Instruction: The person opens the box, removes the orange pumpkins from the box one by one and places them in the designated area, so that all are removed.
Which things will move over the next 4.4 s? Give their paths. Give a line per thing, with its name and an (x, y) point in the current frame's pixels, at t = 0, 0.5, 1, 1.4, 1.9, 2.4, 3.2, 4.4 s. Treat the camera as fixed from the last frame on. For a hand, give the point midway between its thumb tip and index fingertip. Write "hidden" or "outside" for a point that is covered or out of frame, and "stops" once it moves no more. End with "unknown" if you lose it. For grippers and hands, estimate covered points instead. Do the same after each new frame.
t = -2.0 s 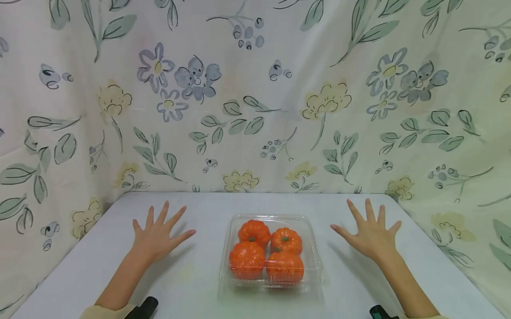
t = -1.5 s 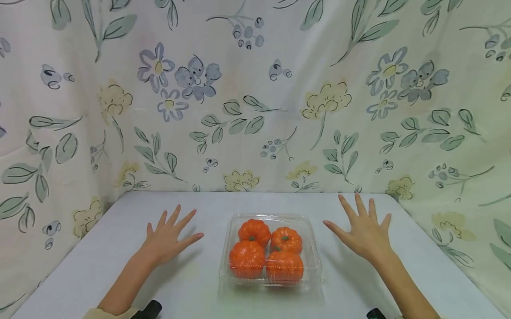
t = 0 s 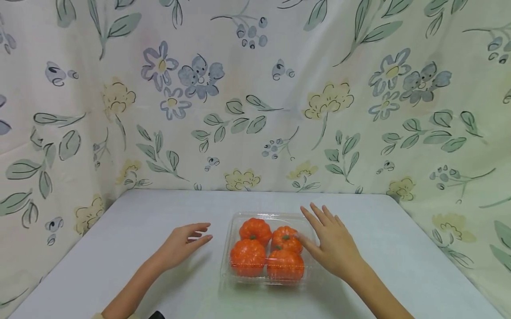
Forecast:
left hand: (210, 234) (212, 249) (214, 263) (215, 270) (218, 278) stops
right hand: (299, 223) (282, 229) (258, 239) (245, 247) (234, 260) stops

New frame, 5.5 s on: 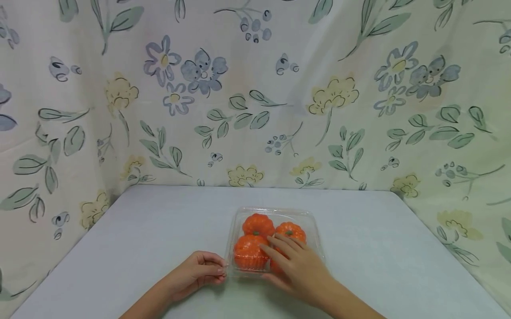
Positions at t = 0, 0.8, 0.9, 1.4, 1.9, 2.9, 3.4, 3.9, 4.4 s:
right hand: (259, 263) (287, 267) (291, 266) (306, 267) (314, 265) (326, 263) (328, 269) stops

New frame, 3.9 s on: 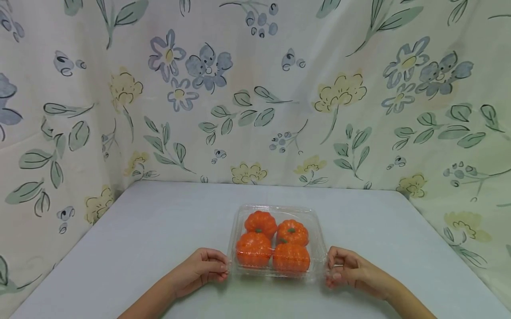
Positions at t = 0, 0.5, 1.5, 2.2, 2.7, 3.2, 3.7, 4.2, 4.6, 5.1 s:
clear plastic clamshell box: (278, 242) (278, 242) (278, 242) (278, 242) (279, 242) (278, 241) (278, 239) (277, 237) (277, 235) (277, 228)
right hand: (334, 272) (333, 273) (333, 275) (334, 275) (336, 270) (334, 261) (335, 252) (333, 233) (330, 217) (327, 198)

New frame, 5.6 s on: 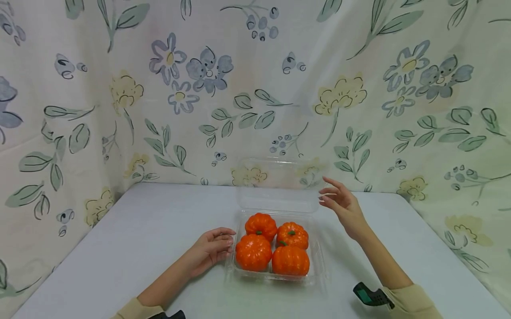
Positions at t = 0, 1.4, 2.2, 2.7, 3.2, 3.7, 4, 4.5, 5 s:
right hand: (324, 188) (316, 191) (313, 199) (310, 202) (311, 202) (311, 204) (311, 207) (314, 207) (310, 209)

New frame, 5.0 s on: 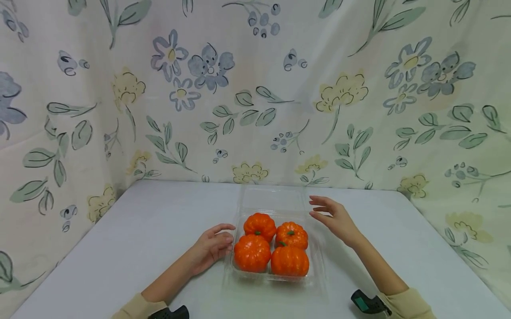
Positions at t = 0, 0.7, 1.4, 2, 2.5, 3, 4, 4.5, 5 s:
small orange pumpkin: (291, 236) (291, 236) (291, 236) (291, 236) (292, 236) (293, 236) (297, 226) stops
right hand: (311, 206) (306, 215) (295, 226) (292, 234) (292, 236) (292, 235) (299, 220) (297, 220) (296, 223)

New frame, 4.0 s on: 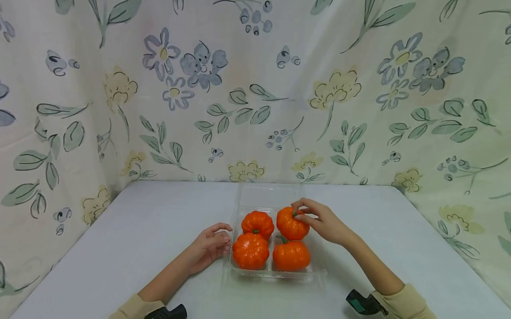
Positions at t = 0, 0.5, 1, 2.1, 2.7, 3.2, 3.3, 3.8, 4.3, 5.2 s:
small orange pumpkin: (293, 223) (291, 222) (290, 222) (295, 218) (299, 213) (308, 205) (309, 205) (312, 202) (315, 200) (325, 197)
right hand: (295, 217) (293, 217) (292, 220) (294, 215) (300, 211) (310, 204) (311, 203) (314, 199) (318, 197) (327, 194)

